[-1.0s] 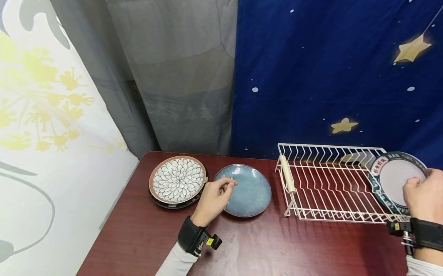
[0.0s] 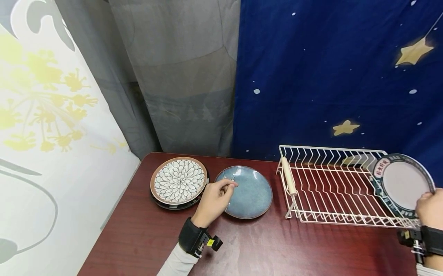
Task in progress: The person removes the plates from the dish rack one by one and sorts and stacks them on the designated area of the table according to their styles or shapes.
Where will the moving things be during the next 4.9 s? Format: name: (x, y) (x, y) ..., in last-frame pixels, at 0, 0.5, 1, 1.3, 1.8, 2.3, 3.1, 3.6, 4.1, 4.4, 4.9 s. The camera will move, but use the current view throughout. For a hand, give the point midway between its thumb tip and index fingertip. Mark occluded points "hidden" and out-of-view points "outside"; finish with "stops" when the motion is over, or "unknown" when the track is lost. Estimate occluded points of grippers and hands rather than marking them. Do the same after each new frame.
white plate with teal lettered rim: (405, 185) (411, 179) (395, 173) (384, 170) (361, 168) (335, 166) (301, 163) (281, 164) (263, 168) (254, 171) (249, 175)
left hand: (240, 186) (240, 186) (240, 186) (240, 187) (241, 187) (241, 187) (241, 187) (241, 185) (230, 171) (226, 169) (225, 174)
right hand: (438, 196) outside unknown

